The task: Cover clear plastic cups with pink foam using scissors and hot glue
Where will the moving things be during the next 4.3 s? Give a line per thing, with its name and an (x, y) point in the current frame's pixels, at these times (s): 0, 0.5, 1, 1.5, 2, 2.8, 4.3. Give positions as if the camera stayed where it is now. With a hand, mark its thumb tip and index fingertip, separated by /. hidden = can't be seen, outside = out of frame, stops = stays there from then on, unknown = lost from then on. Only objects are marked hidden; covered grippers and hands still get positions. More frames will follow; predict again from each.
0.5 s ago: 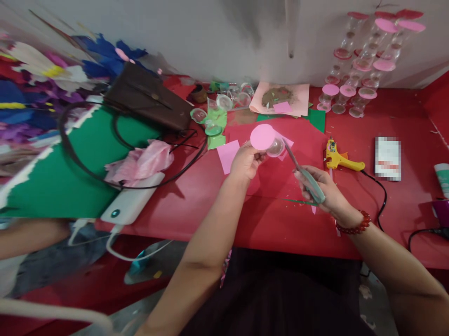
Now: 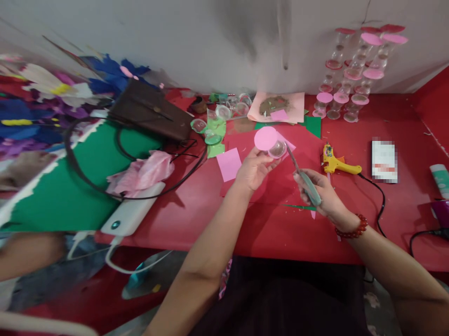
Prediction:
clear plastic cup hourglass with pink foam ends: (271, 143) (271, 141) (279, 149) (278, 149) (277, 150) (273, 150) (270, 155)
pink foam offcut with round hole: (286, 147) (287, 146) (296, 156) (295, 155) (291, 149) (287, 147) (288, 154)
left hand: (274, 159)/(268, 141) (276, 159)/(268, 142) (283, 165)/(277, 143) (282, 165)/(276, 144) (278, 163)/(275, 148) (276, 162)/(272, 150) (273, 158)/(270, 145)

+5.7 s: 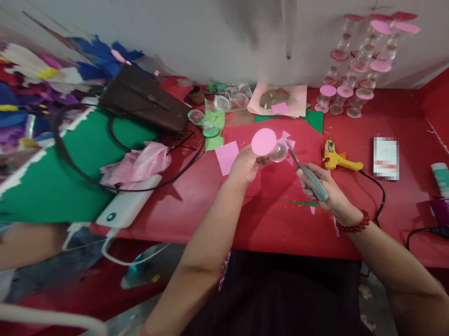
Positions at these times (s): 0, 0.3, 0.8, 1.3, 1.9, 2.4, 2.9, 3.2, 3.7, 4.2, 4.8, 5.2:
clear plastic cup hourglass with pink foam ends: (270, 146) (268, 146) (266, 146) (262, 147) (258, 143) (263, 148) (261, 150) (261, 151) (256, 137) (265, 151) (263, 156) (267, 158)
green-handled scissors: (307, 175) (306, 176) (305, 177) (302, 178) (302, 177) (304, 177) (304, 178) (304, 178) (297, 177) (301, 172) (315, 191) (315, 191)
pink foam offcut with round hole: (287, 149) (286, 150) (283, 151) (280, 152) (277, 150) (280, 151) (279, 150) (281, 152) (284, 158) stops
left hand: (269, 153)/(267, 144) (267, 149)/(265, 142) (264, 148)/(263, 139) (260, 144)/(259, 134) (260, 142)/(257, 134) (262, 142)/(259, 134) (262, 141)/(260, 135) (260, 137)/(259, 133) (258, 141)/(251, 135) (259, 157)/(252, 155) (256, 161)/(251, 159) (250, 161)/(254, 152)
right hand: (296, 171)/(297, 173) (295, 171)/(296, 174) (294, 173)/(296, 176) (291, 176)/(293, 177) (290, 177)/(292, 175) (291, 177)/(295, 175) (290, 184)/(292, 173) (290, 183)/(291, 174) (292, 178)/(296, 169) (307, 177)/(308, 169) (270, 165)/(270, 161) (277, 164)/(277, 168)

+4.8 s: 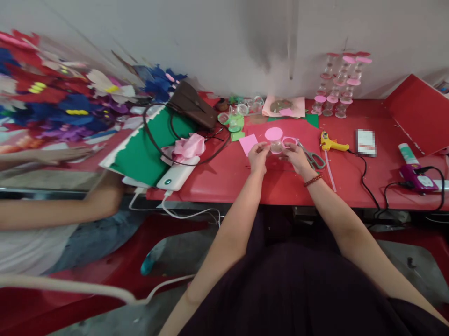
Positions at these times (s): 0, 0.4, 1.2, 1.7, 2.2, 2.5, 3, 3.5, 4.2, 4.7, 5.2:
left hand: (270, 144)/(266, 143) (269, 138)/(269, 136) (268, 136)/(272, 143) (275, 145)/(274, 144) (276, 151)/(276, 143) (278, 154)/(278, 145) (283, 154)/(275, 144) (279, 153)/(275, 144) (279, 151)/(275, 146) (276, 150)/(274, 146) (278, 153)/(277, 145)
right hand: (280, 146)/(280, 144) (285, 146)/(286, 148) (286, 144)/(287, 147) (285, 144)/(287, 149) (285, 146)/(285, 152) (283, 146)/(285, 152) (282, 148)/(285, 154) (283, 150)/(286, 153) stops

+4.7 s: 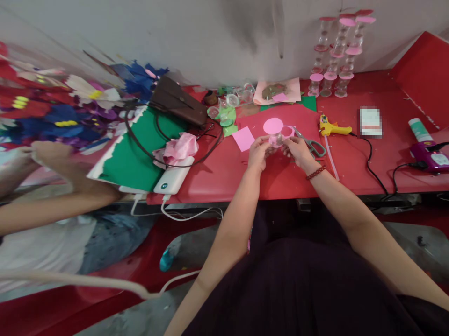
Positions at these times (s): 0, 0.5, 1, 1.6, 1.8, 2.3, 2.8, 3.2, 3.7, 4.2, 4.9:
left hand: (273, 142)/(271, 138) (275, 145)/(273, 136) (274, 144)/(267, 140) (273, 143)/(269, 135) (274, 143)/(272, 134) (269, 141)/(265, 130) (273, 142)/(272, 132) (257, 128)/(266, 128) (273, 133)/(265, 124) (277, 139)/(270, 131) (277, 139)/(273, 124)
right hand: (283, 139)/(283, 143) (283, 139)/(285, 142) (284, 138)/(285, 143) (281, 137)/(284, 144) (283, 138)/(285, 143) (282, 136)/(284, 141) (279, 138)/(282, 141) (287, 134)/(290, 138) (292, 136)/(290, 139) (283, 134)/(283, 123) (275, 143)/(277, 129)

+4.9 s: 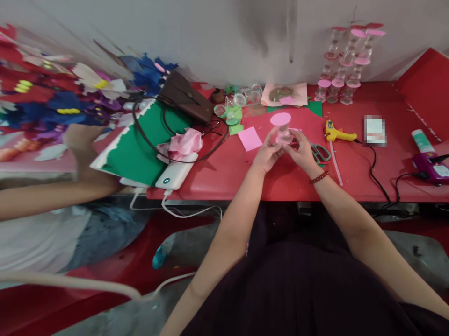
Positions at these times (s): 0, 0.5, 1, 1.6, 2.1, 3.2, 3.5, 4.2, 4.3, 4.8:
left hand: (283, 141)/(280, 127) (282, 139)/(279, 130) (282, 137)/(277, 126) (289, 149)/(281, 133) (289, 148)/(282, 135) (277, 141)/(278, 139) (277, 139)/(276, 138) (276, 139)/(276, 134) stops
right hand: (281, 145)/(284, 132) (277, 146)/(281, 133) (284, 136)/(290, 143) (285, 143)/(289, 147) (288, 143)/(291, 148) (287, 142)/(293, 147) stops

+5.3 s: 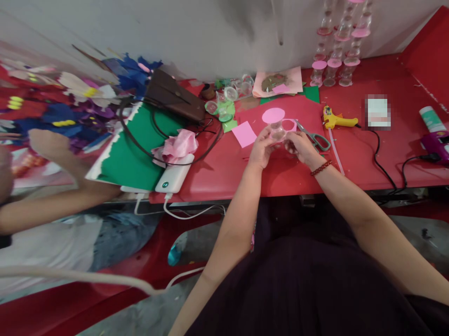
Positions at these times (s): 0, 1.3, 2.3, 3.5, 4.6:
right hand: (281, 134)/(286, 142) (283, 131)/(288, 138) (284, 130)/(287, 137) (290, 122)/(290, 121) (280, 130)/(281, 123)

